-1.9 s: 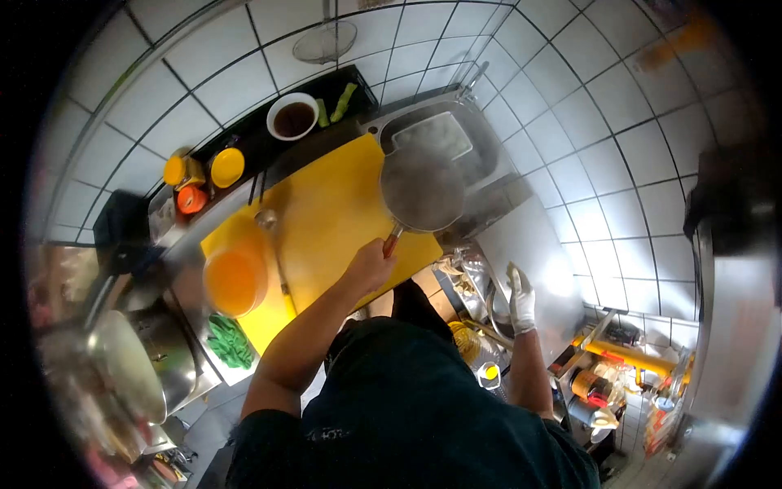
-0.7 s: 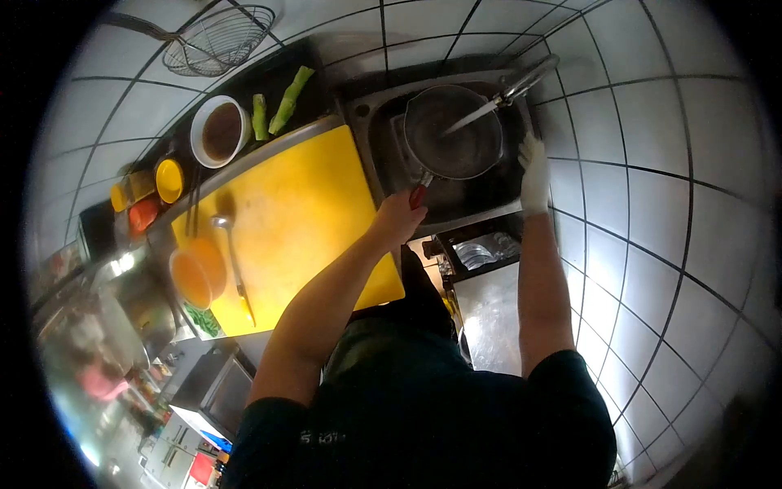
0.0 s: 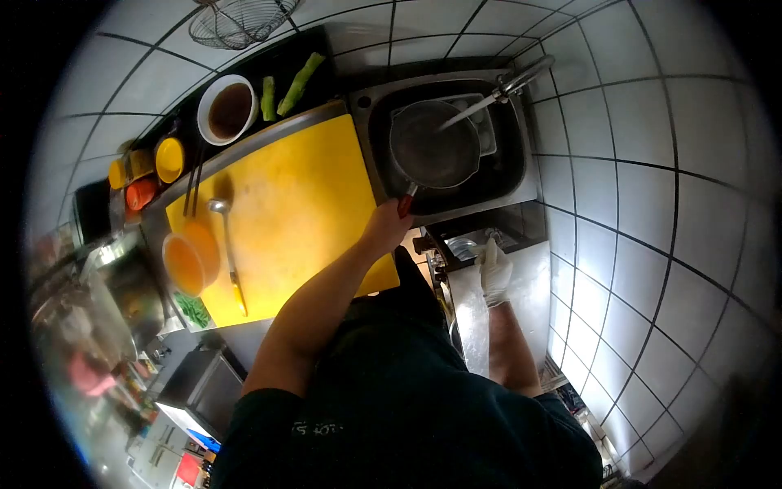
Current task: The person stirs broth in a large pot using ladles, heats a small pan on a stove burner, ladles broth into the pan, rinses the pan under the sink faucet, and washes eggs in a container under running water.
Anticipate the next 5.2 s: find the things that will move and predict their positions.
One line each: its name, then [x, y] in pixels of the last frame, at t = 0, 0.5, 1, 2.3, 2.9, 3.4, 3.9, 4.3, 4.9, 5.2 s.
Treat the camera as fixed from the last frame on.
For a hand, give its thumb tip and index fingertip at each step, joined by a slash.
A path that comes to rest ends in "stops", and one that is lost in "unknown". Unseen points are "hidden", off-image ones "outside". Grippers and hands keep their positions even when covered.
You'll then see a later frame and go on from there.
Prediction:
small metal saucepan with red handle: [434, 144] [433, 140] [450, 117] [459, 123] stops
left hand: [411, 218]/[399, 217] [410, 215]/[400, 211] [425, 188]/[418, 183] stops
right hand: [487, 245]/[481, 248] [485, 251]/[477, 259] [496, 259]/[484, 268] [492, 264]/[482, 273] [492, 263]/[483, 269] [483, 268]/[485, 264] [485, 264]/[501, 245] [475, 258]/[504, 236] stops

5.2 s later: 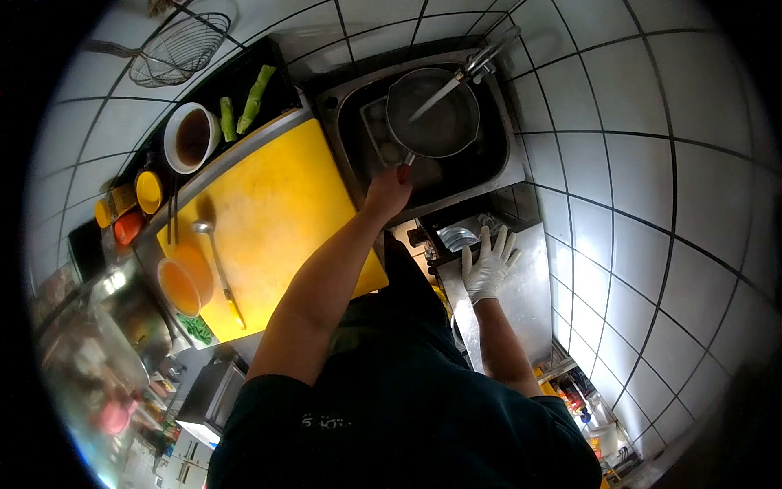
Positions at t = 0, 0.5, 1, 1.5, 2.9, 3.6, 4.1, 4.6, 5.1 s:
small metal saucepan with red handle: [433, 112] [432, 114] [432, 114] [433, 114] [426, 113] [412, 130] [406, 131] stops
left hand: [407, 183]/[400, 178] [407, 184]/[399, 180] [407, 182]/[400, 180] [408, 179]/[401, 181] [394, 181]/[384, 183] [382, 202]/[367, 201] [374, 204]/[363, 202] stops

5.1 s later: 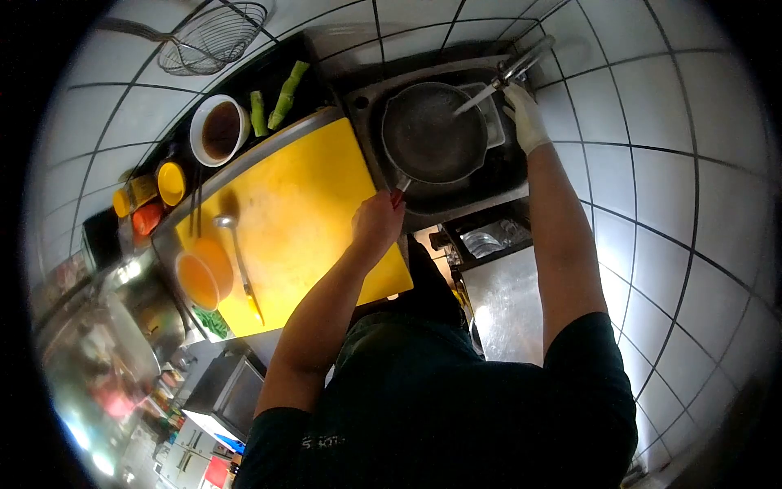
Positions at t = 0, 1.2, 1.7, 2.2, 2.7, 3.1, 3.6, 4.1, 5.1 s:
small metal saucepan with red handle: [434, 133] [432, 131] [433, 131] [432, 131] [430, 143] [428, 158] [427, 167] [436, 176] [461, 398]
left hand: [402, 205]/[389, 203] [400, 205]/[389, 203] [400, 204]/[389, 202] [401, 205]/[389, 203] [400, 216]/[389, 213] [398, 229]/[385, 230] [397, 239]/[383, 241] [389, 244]/[377, 243] [400, 399]/[396, 393]
right hand: [508, 88]/[507, 81] [509, 83]/[503, 79] [509, 83]/[503, 79] [511, 81]/[503, 80] [544, 72]/[519, 72] [548, 72]/[521, 72] [550, 83]/[528, 79] [583, 237]/[573, 215] [392, 448]/[393, 436]

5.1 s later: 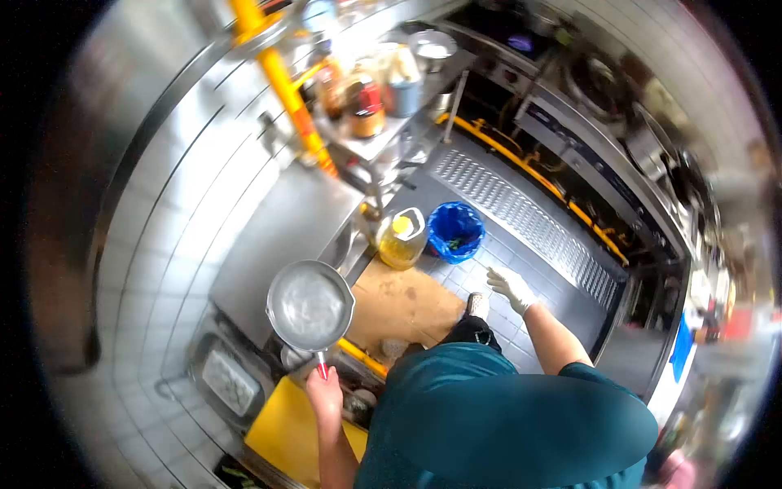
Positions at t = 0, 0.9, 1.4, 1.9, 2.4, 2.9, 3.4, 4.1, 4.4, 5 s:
small metal saucepan with red handle: [309, 304] [528, 118] [534, 66] [525, 42] [523, 36] [523, 37] [523, 37] [522, 36] [522, 36] hidden
left hand: [333, 368]/[329, 375] [530, 148]/[528, 151] [538, 80]/[534, 82] [529, 54]/[523, 57] [530, 47]/[527, 50] [533, 48]/[531, 51] [534, 49]/[532, 51] [523, 50]/[518, 57] [506, 147]/[498, 148] [533, 331]/[527, 339]
right hand: [498, 269]/[490, 270] [622, 302]/[618, 304] [612, 273]/[607, 278] [616, 274]/[610, 278] [613, 279]/[604, 284] [616, 260]/[608, 266] [613, 260]/[604, 266] [616, 251]/[614, 253] [624, 248]/[623, 252] [615, 191]/[615, 196]

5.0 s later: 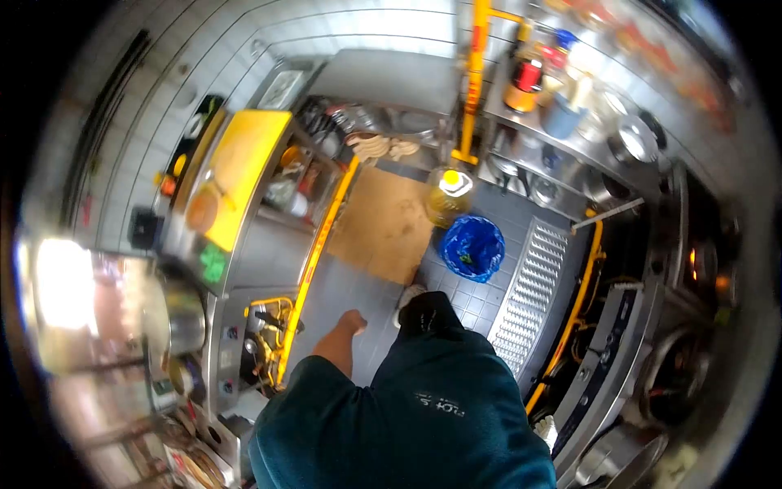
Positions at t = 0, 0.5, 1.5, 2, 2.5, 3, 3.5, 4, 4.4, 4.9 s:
left hand: [363, 323]/[357, 320] [269, 254]/[257, 241] [231, 232]/[220, 223] [217, 170]/[218, 169] [268, 92]/[263, 88] [281, 89]/[274, 88] [274, 92]/[269, 92] [266, 105]/[262, 114] [272, 104]/[277, 105] [272, 98]/[276, 100]
right hand: [552, 416]/[546, 418] [474, 301]/[474, 297] [261, 86]/[268, 78] [273, 54]/[276, 53] [279, 68]/[283, 69] [278, 78]/[281, 71] [273, 88]/[272, 81] [273, 83]/[280, 73] stops

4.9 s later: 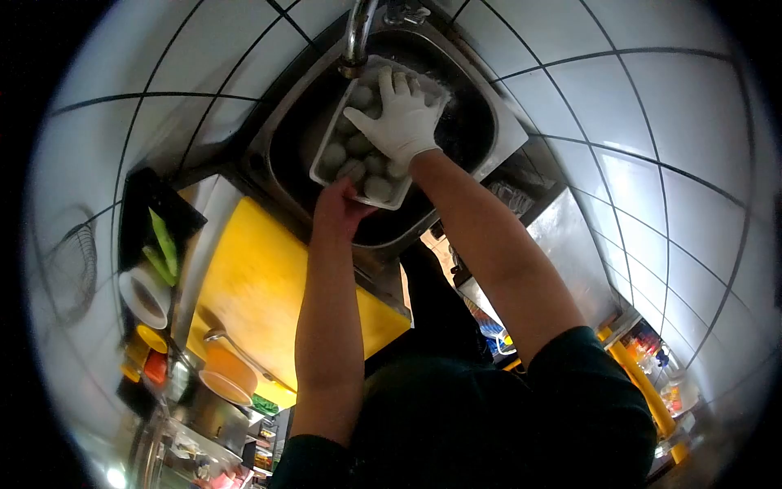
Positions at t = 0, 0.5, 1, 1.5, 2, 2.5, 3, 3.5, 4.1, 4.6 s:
white rectangular container of eggs: [378, 133] [349, 136] [347, 140] [344, 138] [347, 137] [345, 137] [337, 137] [328, 138] stops
left hand: [349, 177]/[356, 175] [328, 184]/[315, 177] [335, 187]/[306, 176] [337, 188]/[302, 174] [349, 186]/[306, 178] [355, 184]/[305, 173] [352, 187]/[301, 175] [346, 193]/[292, 177] [347, 195]/[290, 178] [344, 197]/[286, 180]
right hand: [350, 116]/[390, 68] [336, 106]/[388, 73] [346, 107]/[393, 82] [360, 99]/[397, 84] [375, 96]/[402, 84] [375, 98]/[403, 87] [381, 97]/[403, 84] [367, 104]/[394, 87] [378, 102]/[397, 92] [375, 104]/[394, 96]

